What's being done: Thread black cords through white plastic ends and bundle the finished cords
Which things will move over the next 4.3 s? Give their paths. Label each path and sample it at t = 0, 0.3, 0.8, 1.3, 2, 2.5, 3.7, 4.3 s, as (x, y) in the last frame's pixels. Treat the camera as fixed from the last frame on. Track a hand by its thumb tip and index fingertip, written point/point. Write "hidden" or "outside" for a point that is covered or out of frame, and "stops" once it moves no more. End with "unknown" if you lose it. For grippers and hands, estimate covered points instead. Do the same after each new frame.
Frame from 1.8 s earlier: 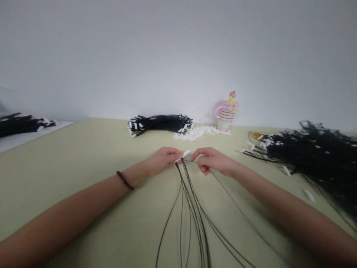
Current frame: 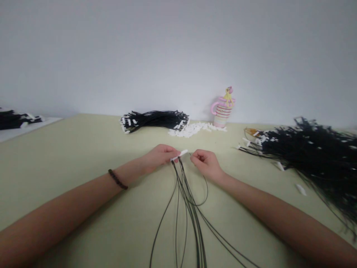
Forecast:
right hand: (192, 158)/(195, 164) (192, 159)/(194, 165) (192, 156)/(189, 158) (192, 158)/(191, 160) (192, 158)/(192, 160) (192, 158)/(191, 160) (191, 160)/(192, 163) (192, 162)/(193, 166)

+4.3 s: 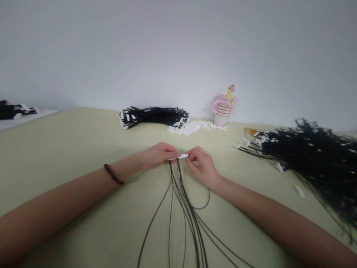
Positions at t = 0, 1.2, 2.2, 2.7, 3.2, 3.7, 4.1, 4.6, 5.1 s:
right hand: (191, 160)/(192, 164) (196, 157)/(185, 151) (182, 170)/(183, 176) (186, 173)/(180, 171) (247, 106)/(239, 109) (220, 124)/(218, 123) (193, 161)/(196, 165) (192, 163)/(195, 167) (192, 163)/(194, 168)

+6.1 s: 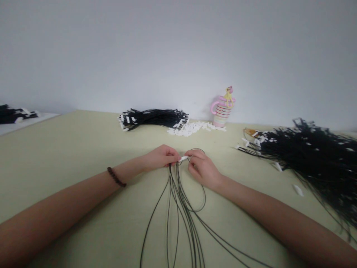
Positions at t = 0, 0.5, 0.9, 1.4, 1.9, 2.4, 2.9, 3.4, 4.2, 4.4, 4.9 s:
black cord bunch with white plastic ends: (178, 173) (175, 166) (164, 159) (172, 172) (177, 171) stops
left hand: (182, 158)/(178, 165) (177, 150)/(175, 155) (167, 143)/(165, 147) (178, 159)/(173, 165) (179, 156)/(175, 162) stops
right hand: (191, 165)/(189, 168) (191, 161)/(189, 161) (188, 158)/(186, 157) (201, 145)/(196, 142) (178, 168)/(179, 174) (182, 167)/(181, 170) (179, 166)/(181, 171) (181, 172)/(179, 170) (252, 104)/(242, 101) (255, 100)/(240, 100) (192, 161)/(192, 166)

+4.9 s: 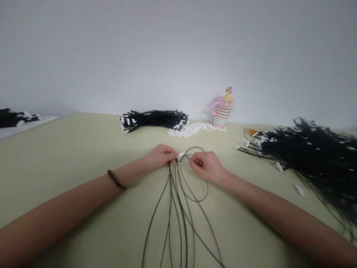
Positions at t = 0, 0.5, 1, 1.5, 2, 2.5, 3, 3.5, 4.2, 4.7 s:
black cord bunch with white plastic ends: (177, 170) (178, 170) (177, 170) (177, 171) (177, 174) (178, 176) (177, 173) (167, 150) (175, 179) (176, 169)
left hand: (179, 155)/(177, 162) (179, 154)/(178, 160) (179, 155)/(178, 160) (180, 156)/(178, 161) (181, 161)/(178, 167) (182, 162)/(178, 169) (180, 159)/(178, 164) (166, 131)/(164, 136) (181, 166)/(178, 171) (179, 155)/(176, 161)
right hand: (192, 162)/(193, 167) (192, 164)/(194, 169) (192, 164)/(194, 170) (192, 166)/(194, 170) (190, 168)/(191, 169) (189, 168)/(188, 170) (189, 165)/(188, 166) (192, 158)/(190, 156) (200, 151)/(195, 146) (189, 178)/(179, 168)

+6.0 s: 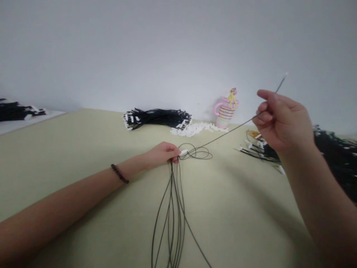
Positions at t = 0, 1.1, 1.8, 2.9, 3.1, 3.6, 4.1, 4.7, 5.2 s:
black cord bunch with white plastic ends: (178, 167) (178, 168) (178, 168) (178, 169) (178, 171) (179, 176) (178, 171) (165, 155) (177, 173)
left hand: (182, 153)/(179, 159) (182, 154)/(179, 159) (183, 154)/(179, 160) (182, 156)/(179, 161) (183, 157)/(180, 162) (185, 162)/(182, 168) (183, 155)/(181, 161) (171, 144)/(170, 147) (184, 161)/(179, 166)
right hand: (266, 98)/(258, 93) (193, 162)/(194, 166) (193, 163)/(194, 168) (193, 163)/(194, 169) (194, 164)/(195, 168) (192, 166)/(192, 171) (192, 163)/(192, 165) (192, 161)/(188, 159) (200, 150)/(196, 146)

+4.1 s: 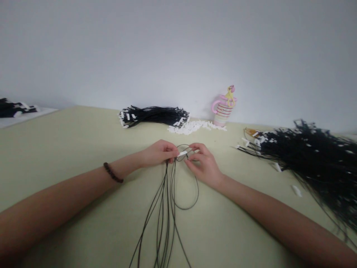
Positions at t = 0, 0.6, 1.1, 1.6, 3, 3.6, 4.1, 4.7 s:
black cord bunch with white plastic ends: (175, 169) (161, 154) (173, 172) (175, 167) stops
left hand: (180, 153)/(178, 159) (166, 142)/(165, 146) (180, 159)/(176, 165) (179, 152)/(177, 158) stops
right hand: (189, 161)/(188, 163) (189, 159)/(185, 157) (197, 148)/(193, 144) (177, 172)/(177, 176) (287, 118)/(265, 114) (197, 149)/(199, 155) (191, 163)/(195, 170) (192, 162)/(196, 169)

